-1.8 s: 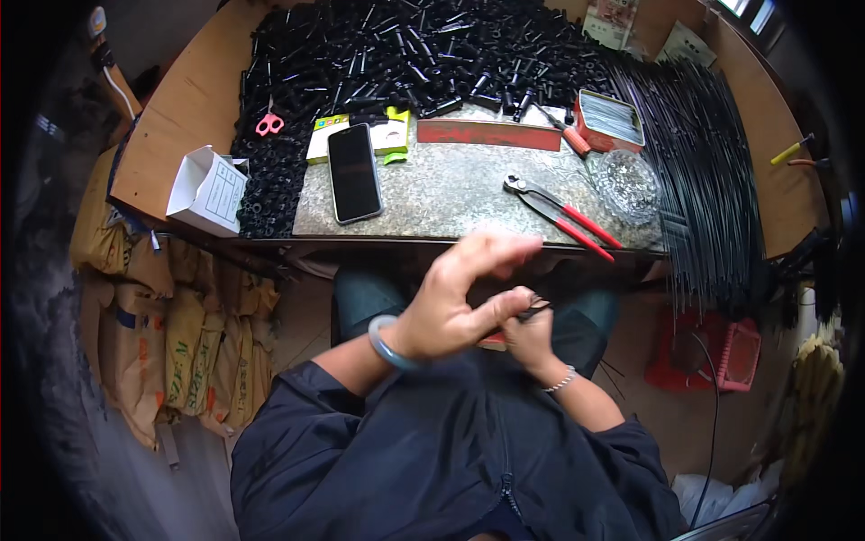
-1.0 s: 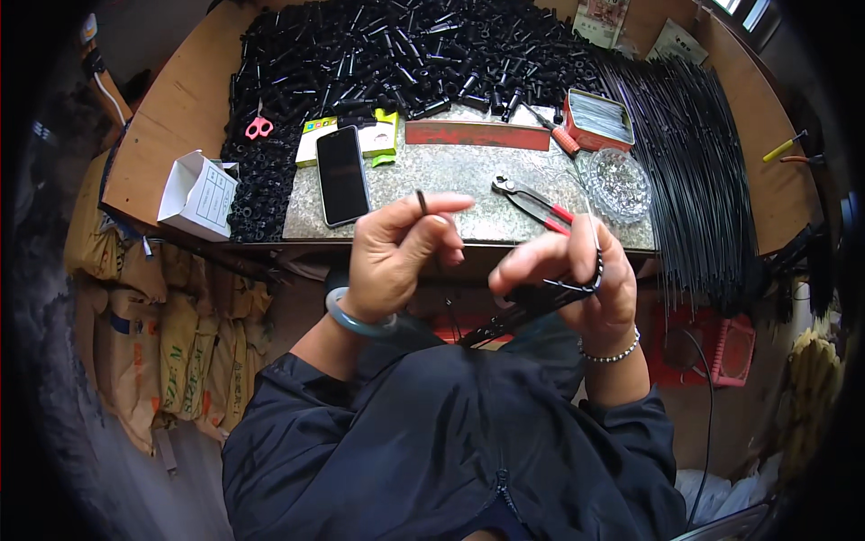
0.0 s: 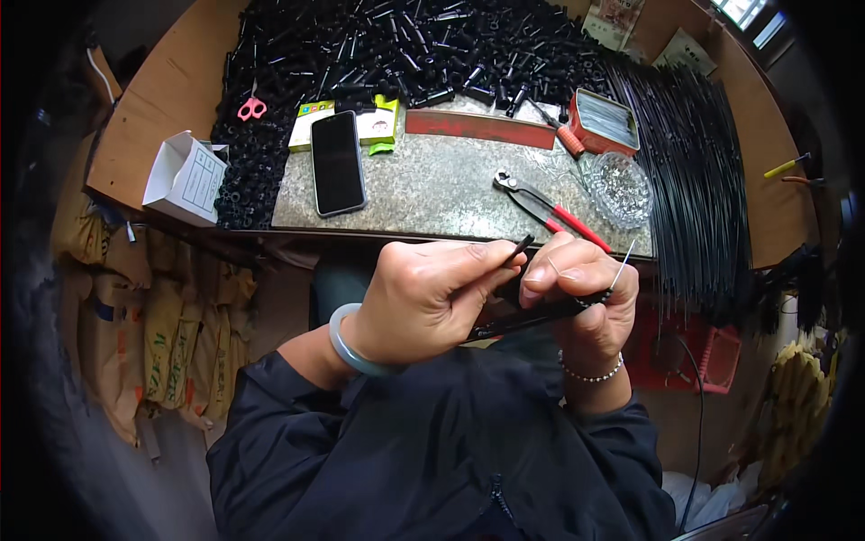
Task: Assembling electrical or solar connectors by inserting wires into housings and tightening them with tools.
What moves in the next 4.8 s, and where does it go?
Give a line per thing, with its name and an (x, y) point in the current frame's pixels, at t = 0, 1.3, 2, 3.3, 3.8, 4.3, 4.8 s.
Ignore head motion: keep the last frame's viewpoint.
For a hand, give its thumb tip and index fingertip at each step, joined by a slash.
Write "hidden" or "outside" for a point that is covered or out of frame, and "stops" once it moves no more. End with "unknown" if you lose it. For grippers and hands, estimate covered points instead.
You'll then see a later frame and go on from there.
wired bundle of black umbrella ribs: (530, 316) (508, 303) (507, 315) (491, 300) (501, 294) (516, 294) (520, 293)
round black plastic notch cap: hidden hidden hidden hidden (398, 116) (555, 191) (547, 205)
left hand: (500, 268)/(513, 253) (511, 243)/(519, 243) (522, 302)/(519, 267) (268, 194)/(259, 190) (377, 128)/(400, 85) (530, 178)/(565, 151) (528, 225)/(549, 177)
right hand: (592, 333)/(555, 277) (544, 294)/(546, 264) (521, 330)/(539, 277) (532, 280)/(523, 276) (511, 278)/(512, 264) (507, 272)/(508, 261) (510, 262)/(509, 247)

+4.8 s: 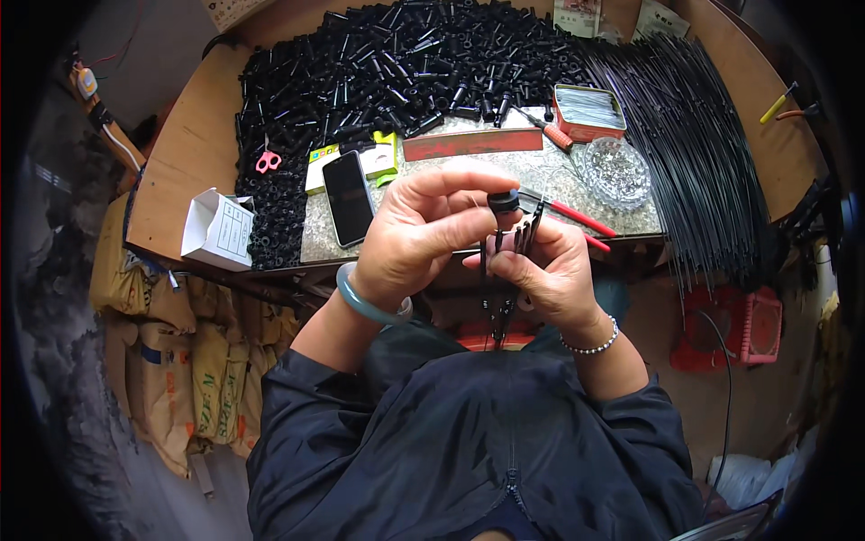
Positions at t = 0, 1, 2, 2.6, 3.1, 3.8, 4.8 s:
wired bundle of black umbrella ribs: (506, 287) (502, 293) (499, 293) (490, 304) (474, 241) (443, 270) (412, 229)
round black plastic notch cap: (503, 203) (507, 254) (485, 230) (479, 243) (467, 215) (442, 248) (408, 209)
red-handled end-cutting pliers: (562, 215) (562, 215) (562, 215) (562, 215) (562, 215) (562, 215) (533, 237)
left hand: (485, 223)/(503, 178) (494, 277)/(502, 244) (491, 250)/(499, 202) (494, 264)/(495, 224) (499, 232)/(491, 137) (483, 227)/(493, 210) (432, 184)/(449, 170)
right hand: (491, 261)/(489, 248) (514, 268)/(510, 263) (507, 262)/(508, 253) (493, 266)/(479, 256) (467, 250)/(466, 237) (474, 277)/(497, 212) (574, 267)/(575, 235)

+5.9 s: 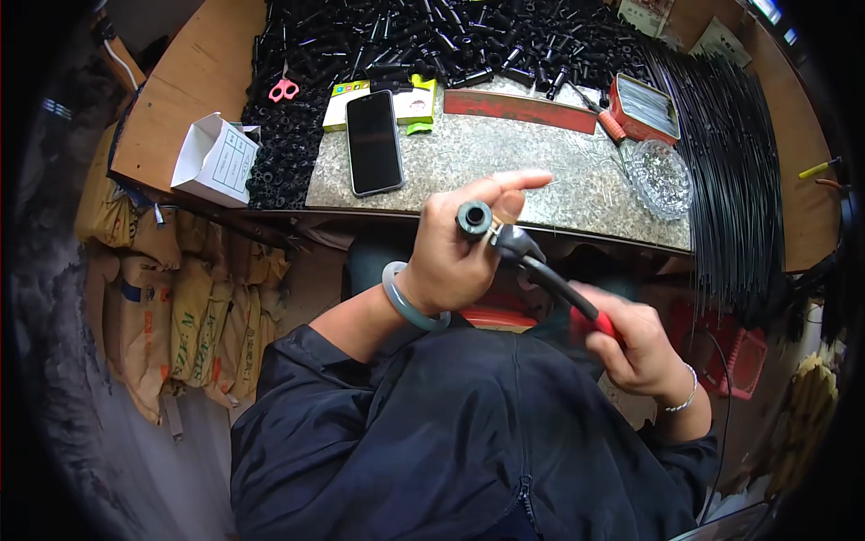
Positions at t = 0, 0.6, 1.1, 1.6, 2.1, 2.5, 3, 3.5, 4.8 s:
wired bundle of black umbrella ribs: (472, 237) (479, 238) (485, 240) (462, 239) (498, 242) (519, 260) (518, 262) (515, 257) (475, 225)
round black plastic notch cap: (474, 216) (481, 219) (488, 221) (463, 221) (502, 225) (523, 242) (521, 243) (517, 239) (474, 205)
red-handled end-cutting pliers: (554, 281) (547, 283) (554, 277) (651, 169) (662, 160) (527, 350) (540, 373) (527, 370) (581, 164)
left hand: (523, 193)/(538, 172) (531, 204)/(547, 182) (527, 199)/(544, 173) (515, 197)/(525, 173) (548, 209)/(562, 193) (570, 234)/(575, 204) (579, 258)/(575, 208) (573, 248)/(573, 202) (523, 189)/(541, 176)
right hand: (589, 340)/(577, 301) (563, 342)/(564, 269) (589, 315)/(570, 320) (672, 196)/(676, 188) (673, 181)/(678, 178) (543, 272)/(561, 243) (526, 267)/(545, 250) (531, 252)/(544, 246) (575, 263)/(566, 222)

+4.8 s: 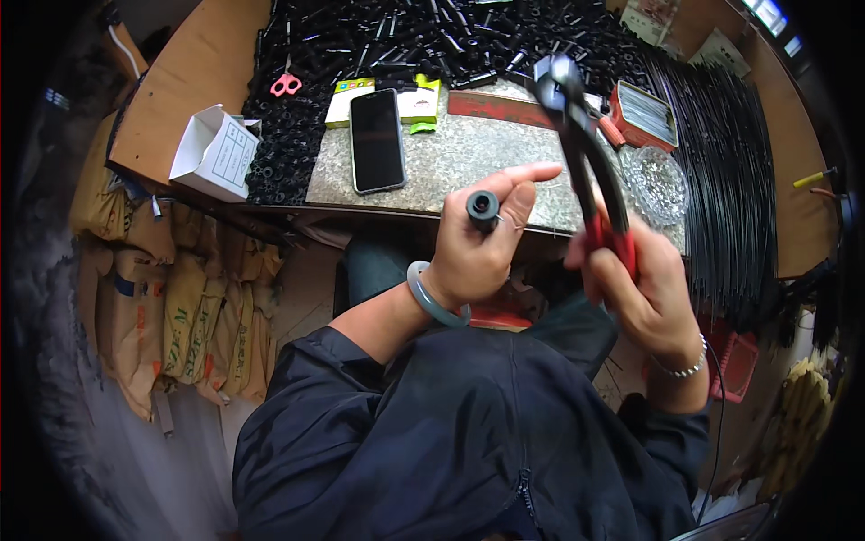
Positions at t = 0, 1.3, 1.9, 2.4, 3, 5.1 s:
wired bundle of black umbrella ribs: (482, 226) (472, 244) (482, 250) (509, 261) (516, 266) (472, 211)
round black plastic notch cap: (482, 206) (487, 228) (495, 233) (516, 245) (524, 251) (463, 190)
red-handled end-cutting pliers: (588, 169) (630, 151) (666, 155) (496, 344) (529, 383) (561, 185)
left hand: (531, 192)/(548, 180) (542, 206)/(552, 193) (543, 215)/(558, 202) (563, 251)/(572, 206) (569, 237)/(584, 208) (514, 178)/(536, 169)
right hand: (581, 264)/(573, 225) (655, 178)/(664, 179) (659, 175)/(659, 183) (532, 294)/(561, 248) (531, 276)/(553, 254) (569, 263)/(555, 220)

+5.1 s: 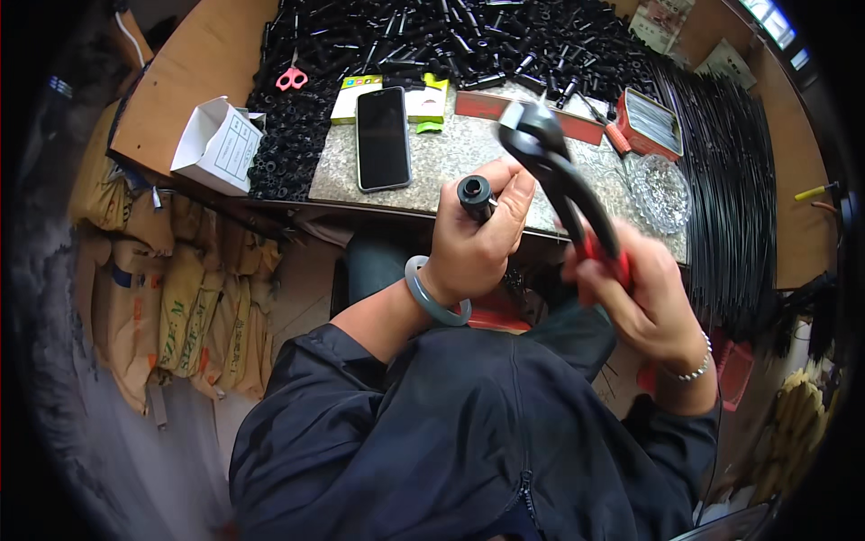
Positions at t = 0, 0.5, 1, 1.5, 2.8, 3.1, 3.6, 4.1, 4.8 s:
wired bundle of black umbrella ribs: (480, 212) (491, 216) (491, 220) (492, 210) (333, 333) hidden hidden hidden hidden
round black plastic notch cap: (473, 191) (492, 195) (496, 201) (500, 191) hidden hidden hidden hidden hidden
red-handled end-cutting pliers: (568, 189) (576, 255) (573, 262) (581, 253) (595, 205) (606, 211) (621, 214) stops
loose bunch of black umbrella ribs: hidden hidden hidden hidden hidden hidden hidden (720, 154) (716, 67)
left hand: (526, 182)/(547, 174) (542, 182)/(564, 165) (538, 185)/(556, 183) (546, 189)/(561, 187) (337, 372)/(317, 354) (356, 336)/(325, 316) (407, 277)/(411, 267) (437, 287)/(440, 278) (626, 270)/(619, 126)
right hand: (578, 270)/(565, 226) (615, 322)/(596, 284) (595, 321)/(602, 329) (607, 313)/(623, 307) (618, 234)/(627, 216) (628, 244)/(637, 231) (704, 223)/(717, 220) (736, 206)/(738, 216) (780, 205)/(786, 210)

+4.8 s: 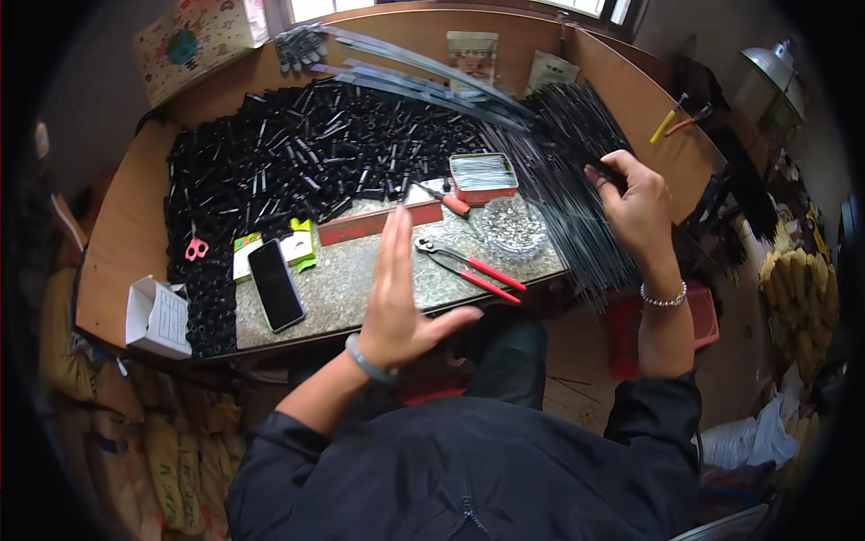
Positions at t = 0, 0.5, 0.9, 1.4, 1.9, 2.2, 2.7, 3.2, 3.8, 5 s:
loose bunch of black umbrella ribs: (487, 103) (302, 232) (276, 242) (286, 229) (315, 290) (342, 258) (343, 263) (349, 240) (444, 236) (397, 315)
left hand: (473, 313)/(406, 216) (322, 197)/(264, 176) (268, 196)/(273, 183) (289, 192)/(296, 162) (329, 259)/(329, 233) (364, 236)/(373, 208) (365, 236)/(367, 194) (381, 231)/(385, 204) (390, 248)/(391, 233) (358, 312)/(325, 257)
right hand: (598, 171)/(609, 169) (440, 338)/(432, 322) (474, 373)/(461, 355) (584, 259)/(571, 245) (511, 241)/(509, 245) (572, 254)/(580, 253) (598, 220)/(594, 219) (494, 319)/(483, 282) (502, 350)/(494, 358) (486, 243)/(486, 238)

